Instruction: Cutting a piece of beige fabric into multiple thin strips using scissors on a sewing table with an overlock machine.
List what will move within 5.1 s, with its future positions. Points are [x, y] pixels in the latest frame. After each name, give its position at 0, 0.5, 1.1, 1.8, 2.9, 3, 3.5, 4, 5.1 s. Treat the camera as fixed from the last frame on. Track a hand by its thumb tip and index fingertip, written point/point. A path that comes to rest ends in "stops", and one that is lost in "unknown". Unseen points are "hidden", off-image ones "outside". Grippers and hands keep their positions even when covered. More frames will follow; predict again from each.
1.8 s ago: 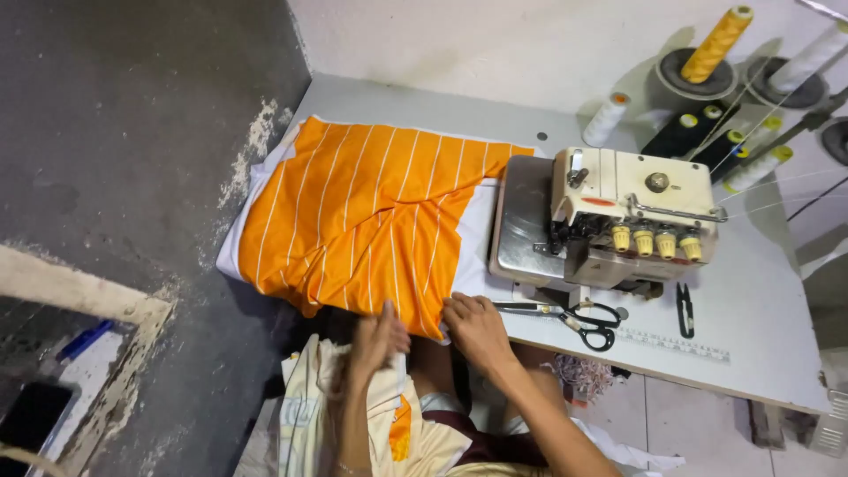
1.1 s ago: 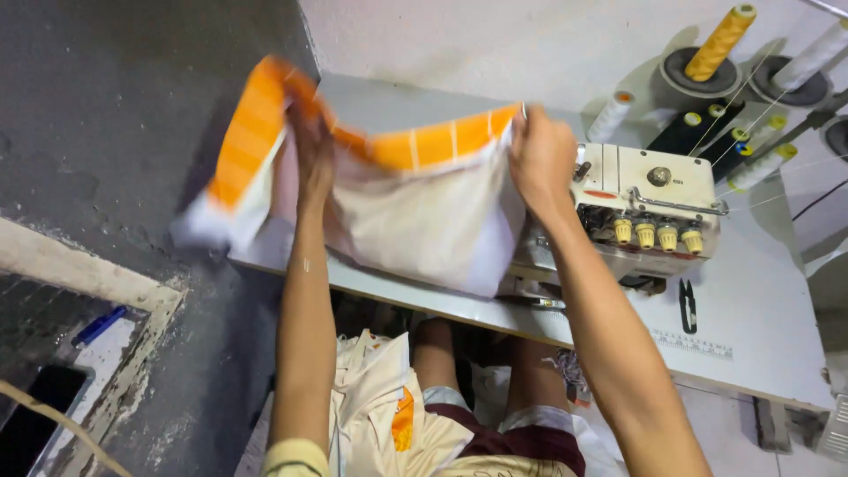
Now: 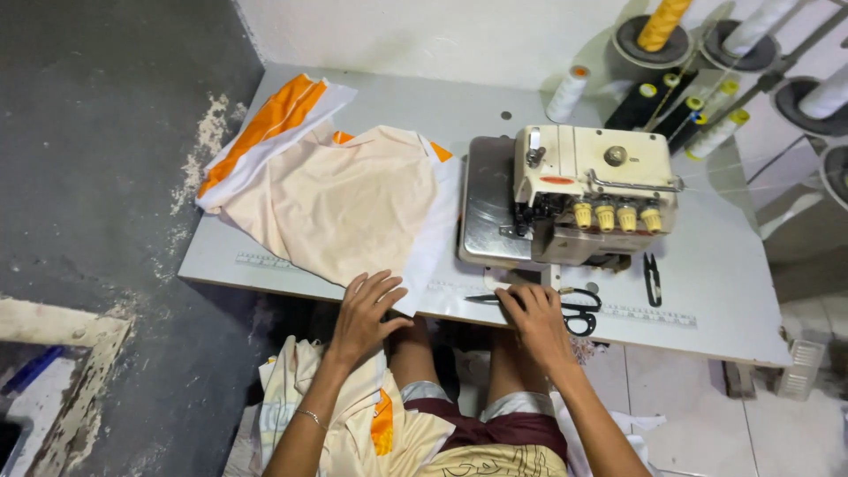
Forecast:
orange striped fabric with beige reverse: [338, 196] [341, 197] [326, 195] [340, 140] [362, 120] [366, 154] [327, 213] [338, 215] [338, 218]
large black tailor scissors: [550, 306] [736, 301] [716, 288] stops
left hand: [412, 325]/[407, 291] [389, 302]/[406, 283] [352, 266]/[378, 241] outside/[161, 6] outside [382, 27]/outside [312, 245]/[279, 214] [330, 236]/[316, 207] [320, 254]/[318, 229]
right hand: [509, 312]/[501, 292] [718, 275]/[702, 265] [433, 315]/[453, 246] [475, 117]/[462, 105] [469, 85]/[473, 47] [480, 98]/[490, 54] [452, 174]/[450, 173] [423, 286]/[426, 275] [428, 279]/[426, 268]

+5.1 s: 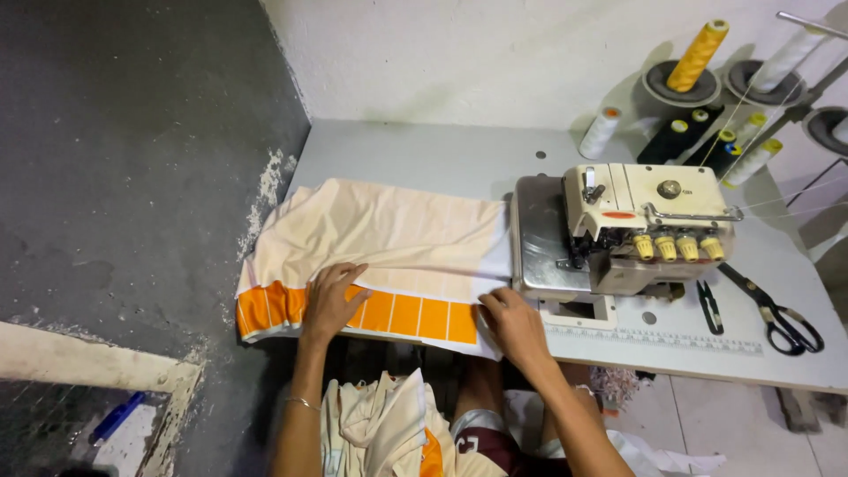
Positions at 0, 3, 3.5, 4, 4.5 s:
left hand: [371, 294]/[369, 269] [391, 437]/[355, 410] [376, 256]/[378, 245] [389, 252]/[366, 220] [379, 296]/[375, 288]
right hand: [481, 312]/[477, 301] [693, 350]/[690, 333] [527, 336]/[526, 325] [464, 304]/[468, 289] [478, 293]/[479, 293]

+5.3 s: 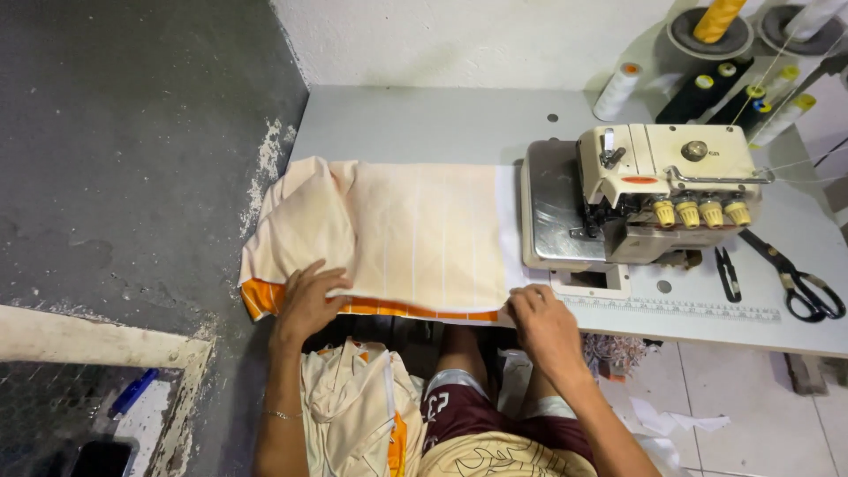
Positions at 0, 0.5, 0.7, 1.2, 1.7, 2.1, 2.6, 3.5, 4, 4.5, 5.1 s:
orange striped fabric with beige reverse: [384, 238] [377, 241] [375, 221] [381, 217] [385, 215] [385, 215] [387, 226] [390, 226] [377, 212] stops
left hand: [347, 299]/[349, 284] [466, 195]/[461, 183] [465, 174]/[450, 148] [380, 222]/[365, 193] [385, 268]/[382, 258] [389, 264]/[390, 245] [386, 175]/[386, 160] [374, 151]/[371, 144] [463, 178]/[456, 150] [394, 241]/[384, 216] [380, 271]/[378, 266]
right hand: [511, 305]/[513, 303] [475, 326]/[491, 312] [462, 308]/[479, 281] [481, 295]/[489, 276] [497, 290]/[497, 283] [499, 291]/[500, 282] [466, 292]/[466, 281] [456, 293]/[461, 278] [462, 292]/[481, 272] [487, 293]/[487, 279] [499, 271]/[498, 268]

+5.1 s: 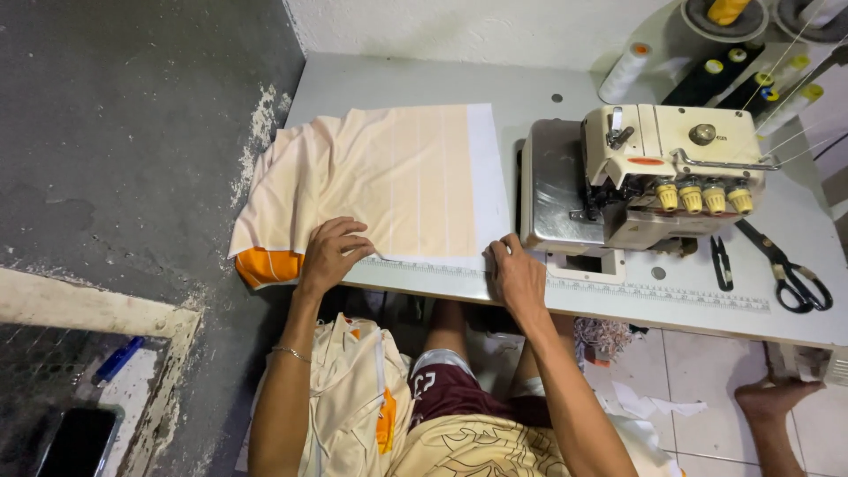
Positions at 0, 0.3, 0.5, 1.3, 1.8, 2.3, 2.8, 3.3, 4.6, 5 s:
large black tailor scissors: [782, 264] [782, 264] [782, 264] [782, 264] [782, 264] [782, 264] [782, 264] [773, 254] [810, 265] [613, 321]
left hand: [371, 250]/[370, 246] [372, 239]/[370, 239] [374, 239]/[372, 240] [391, 257]/[382, 244] [385, 262]/[387, 253] [424, 191]/[420, 157] [463, 198]/[455, 158] [492, 262]/[489, 260] [455, 259]/[450, 249] [454, 257]/[452, 255]
right hand: [492, 256]/[491, 252] [494, 256]/[491, 251] [490, 255]/[491, 251] [504, 255]/[500, 252] [427, 262]/[420, 243] [440, 264]/[448, 240] [504, 285]/[511, 266] [763, 267]/[770, 266] [809, 301]/[815, 269] [590, 316]/[603, 299]

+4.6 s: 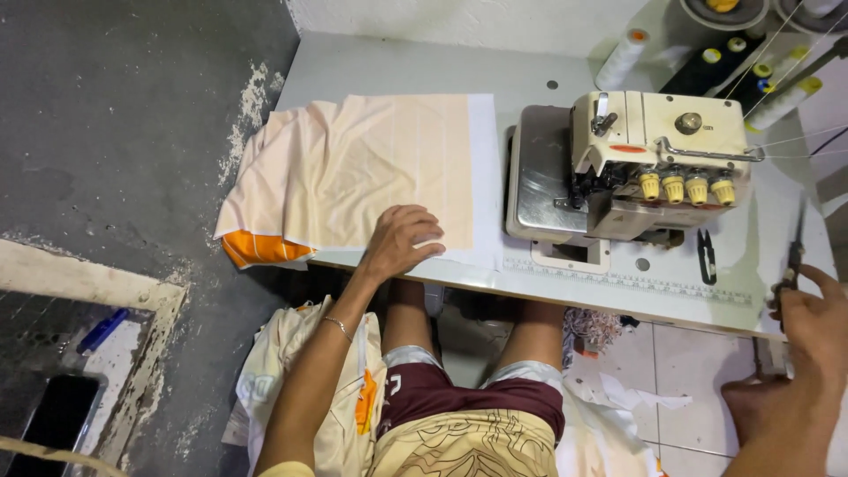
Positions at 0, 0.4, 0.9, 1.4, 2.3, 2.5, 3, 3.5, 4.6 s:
large black tailor scissors: [794, 262] [589, 310] [487, 231] [486, 231] [453, 292] [423, 313] [375, 285] [375, 286] [378, 256]
left hand: [440, 246]/[436, 235] [439, 243]/[438, 241] [387, 224]/[384, 198] [415, 252]/[415, 246] [391, 232]/[390, 197] [374, 217]/[370, 184] [362, 218]/[368, 192] [363, 219]/[369, 193] [360, 211]/[357, 182]
right hand: [790, 298]/[799, 267] [569, 305]/[582, 289] [507, 276]/[506, 241] [507, 277]/[505, 242] [455, 337]/[469, 304] [437, 346]/[435, 333] [374, 309]/[387, 309] [371, 313]/[387, 311] [375, 286]/[391, 285]

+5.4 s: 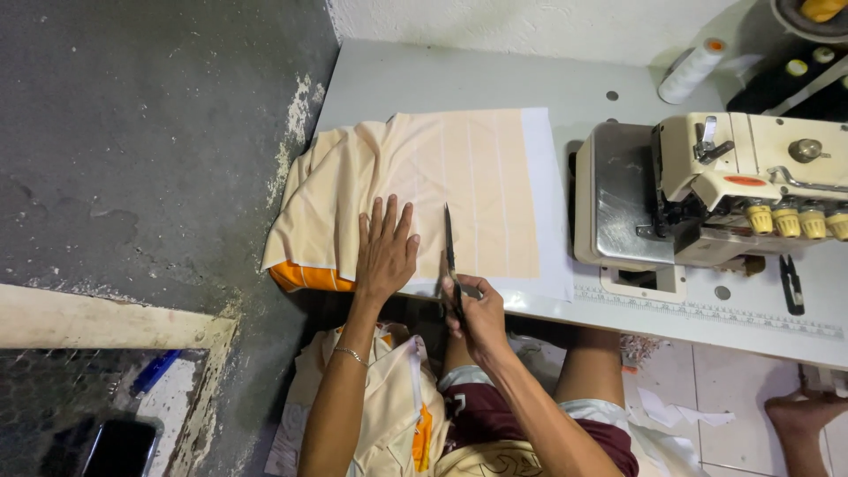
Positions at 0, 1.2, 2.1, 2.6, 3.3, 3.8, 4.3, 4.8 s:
orange striped fabric with beige reverse: [417, 201] [415, 203] [417, 205] [414, 204] [412, 204] [413, 199] [352, 208] [333, 209]
large black tailor scissors: [452, 262] [447, 212] [443, 197] [440, 176] [441, 160] [438, 148] [472, 169] [525, 255]
left hand: [417, 237]/[412, 206] [417, 238]/[411, 204] [418, 238]/[410, 207] [417, 238]/[408, 207] [415, 239]/[407, 205] [415, 238]/[407, 204] [408, 226]/[383, 199] [320, 245]/[311, 213]
right hand: [445, 277]/[455, 283] [439, 219]/[448, 234] [431, 203]/[444, 212] [428, 182]/[440, 194] [428, 166]/[447, 176] [424, 150]/[444, 173] [466, 200]/[481, 182] [519, 302]/[534, 272]

